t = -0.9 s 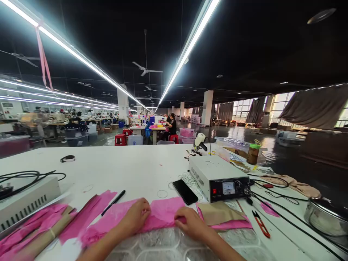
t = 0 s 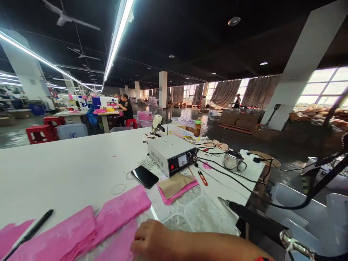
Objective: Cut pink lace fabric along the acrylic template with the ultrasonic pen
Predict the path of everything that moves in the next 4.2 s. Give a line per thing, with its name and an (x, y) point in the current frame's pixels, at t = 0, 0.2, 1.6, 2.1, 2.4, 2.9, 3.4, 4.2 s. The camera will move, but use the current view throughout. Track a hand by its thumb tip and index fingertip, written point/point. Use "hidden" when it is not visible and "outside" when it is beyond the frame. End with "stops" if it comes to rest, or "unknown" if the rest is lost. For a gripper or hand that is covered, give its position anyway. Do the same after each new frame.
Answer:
sheer pink lace piece: (117, 245) outside outside stops
sheer pink lace piece: hidden (127, 207) (127, 210) (122, 212) (132, 197) (173, 224) (185, 241) (181, 240)
right hand: (140, 247)/(138, 246) outside (110, 236)/(109, 231) (119, 197)/(119, 199) (131, 180)/(132, 183) (195, 209)/(202, 218) (212, 229)/(216, 231) (187, 177)/(183, 177)

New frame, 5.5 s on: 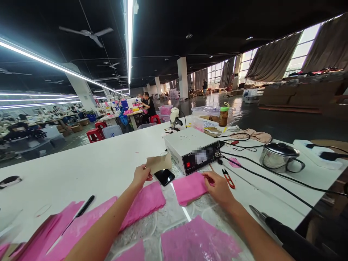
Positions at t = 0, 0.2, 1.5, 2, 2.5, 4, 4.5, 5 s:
brown paper pattern piece: (159, 162) (161, 173) hidden hidden hidden hidden hidden hidden
plain pink mesh piece: (190, 187) (190, 187) hidden (190, 189) (192, 187) (194, 186) (194, 188) (195, 247)
left hand: (152, 164)/(151, 165) (146, 172)/(147, 173) unknown

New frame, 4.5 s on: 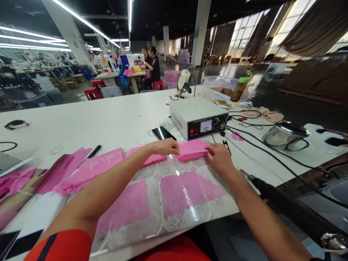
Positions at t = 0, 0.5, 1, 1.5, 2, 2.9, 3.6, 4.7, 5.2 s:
plain pink mesh piece: (193, 149) (188, 188) (188, 190) (188, 189) (187, 190) (184, 193) (115, 211) (125, 210) (124, 210)
left hand: (181, 155)/(178, 156) (166, 200)/(167, 207) (168, 211)/(168, 216) (169, 209)/(169, 214) (168, 209)/(170, 213) (166, 198)/(169, 204) (111, 186)/(121, 203) (100, 211)/(107, 203) (101, 211)/(107, 201)
right hand: (209, 152)/(204, 150) (214, 191)/(205, 191) (217, 195)/(207, 192) (217, 196)/(207, 192) (216, 196)/(206, 192) (212, 187)/(205, 187) (114, 212)/(98, 223) (144, 183)/(142, 185) (151, 210)/(151, 216)

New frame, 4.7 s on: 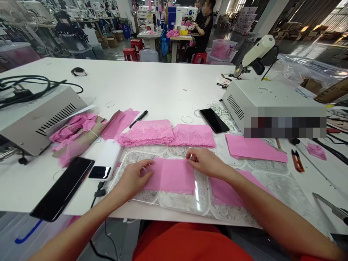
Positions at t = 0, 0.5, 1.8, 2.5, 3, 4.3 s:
plain pink mesh piece: (170, 175) (169, 176) (160, 165) stops
plain pink mesh piece: (239, 191) (239, 191) (236, 184) (241, 183) (244, 184) (240, 185)
black ultrasonic pen: (337, 211) (337, 211) (337, 211) (337, 211) (337, 211) outside
left hand: (152, 169)/(154, 163) (152, 169)/(154, 162) (187, 186)/(198, 179) (217, 188)/(217, 191) (221, 189)/(237, 183) (253, 197)/(268, 194)
right hand: (191, 159)/(188, 161) (198, 187)/(196, 191) (258, 190)/(249, 183) (278, 198)/(270, 190) (296, 201)/(287, 192) outside

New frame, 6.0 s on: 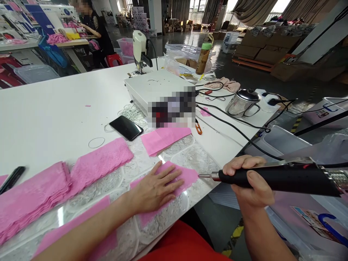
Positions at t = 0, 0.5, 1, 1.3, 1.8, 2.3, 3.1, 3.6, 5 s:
black ultrasonic pen: (277, 178) (293, 203) outside hidden hidden hidden hidden hidden hidden
left hand: (176, 196)/(186, 181) (176, 198)/(183, 182) (126, 230)/(147, 218) (129, 232)/(148, 219) (130, 234)/(148, 221) (131, 233)/(148, 222) outside/(112, 254) outside/(110, 256) outside/(111, 259)
right hand: (249, 172)/(246, 167) (271, 185)/(266, 174) (228, 214)/(220, 197) (190, 240)/(183, 218) (170, 244)/(164, 226) (163, 250)/(160, 240) outside/(134, 243) (121, 260)/(117, 243) (124, 260)/(116, 245)

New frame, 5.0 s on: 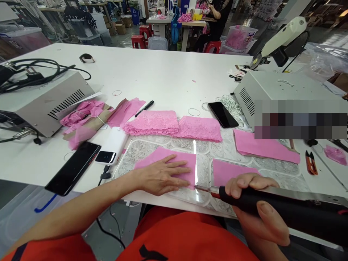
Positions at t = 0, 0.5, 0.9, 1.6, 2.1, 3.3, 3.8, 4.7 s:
black ultrasonic pen: (283, 208) (284, 208) (285, 208) (284, 208) (282, 208) (268, 184) (212, 173) (163, 171)
left hand: (178, 190)/(190, 186) (182, 189)/(194, 187) (181, 189)/(193, 187) (182, 187)/(193, 187) (181, 186)/(192, 187) (148, 170)/(159, 165) (146, 166)/(153, 161) (151, 161)/(151, 159)
right hand: (261, 202)/(253, 187) (264, 204)/(258, 189) (263, 205)/(256, 189) (262, 204)/(255, 188) (256, 201)/(253, 191) (237, 174)/(235, 164) (217, 167)/(215, 161) (150, 169)/(151, 158)

